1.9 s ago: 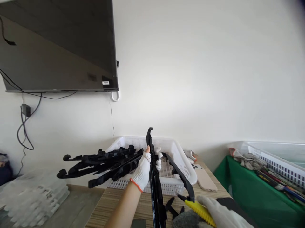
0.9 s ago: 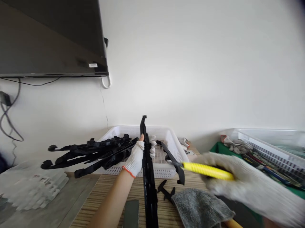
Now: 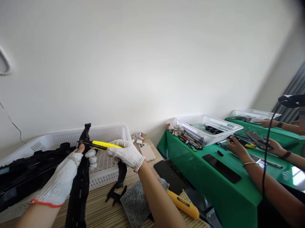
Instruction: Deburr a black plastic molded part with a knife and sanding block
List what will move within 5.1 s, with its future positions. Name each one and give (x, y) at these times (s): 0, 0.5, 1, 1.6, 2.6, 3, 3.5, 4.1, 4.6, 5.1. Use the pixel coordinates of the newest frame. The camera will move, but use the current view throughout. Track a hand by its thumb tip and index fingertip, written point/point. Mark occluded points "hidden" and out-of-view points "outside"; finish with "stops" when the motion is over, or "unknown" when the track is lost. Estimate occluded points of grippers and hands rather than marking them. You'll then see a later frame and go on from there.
long black plastic molded part: hidden hidden hidden (81, 202) (85, 204) (85, 202) (86, 201) (85, 202) (82, 200) (89, 199)
yellow utility knife: (102, 145) (99, 149) (102, 149) (109, 144) (109, 147) (107, 149) (107, 149) (106, 151) (106, 147) (108, 147)
right hand: (101, 152)/(106, 148) (100, 152)/(106, 153) (103, 147)/(109, 151) (109, 147)/(113, 150) (110, 148)/(113, 151) (108, 151)/(112, 154) (107, 152)/(111, 153) (106, 152)/(111, 155) (109, 149)/(114, 154) (110, 149)/(114, 153)

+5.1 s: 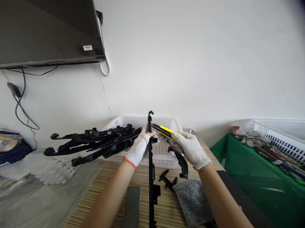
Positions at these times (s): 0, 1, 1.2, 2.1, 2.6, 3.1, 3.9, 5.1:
right hand: (170, 134)/(171, 139) (167, 142)/(162, 132) stops

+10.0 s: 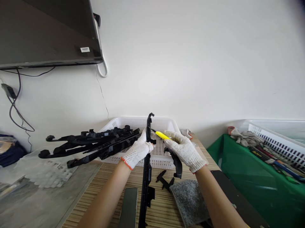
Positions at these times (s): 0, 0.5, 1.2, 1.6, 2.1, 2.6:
yellow utility knife: (163, 136) (163, 137) (164, 136) (164, 137) (171, 131) (167, 138)
left hand: (152, 145)/(147, 129) (154, 145)/(148, 129) (154, 146)/(150, 129) (154, 146)/(153, 131) (156, 142)/(155, 132) (146, 132)/(148, 128)
right hand: (163, 141)/(162, 134) (162, 142)/(160, 133) (164, 140)/(162, 133) (165, 142)/(162, 135) (169, 138)/(169, 134) (168, 144)/(163, 137)

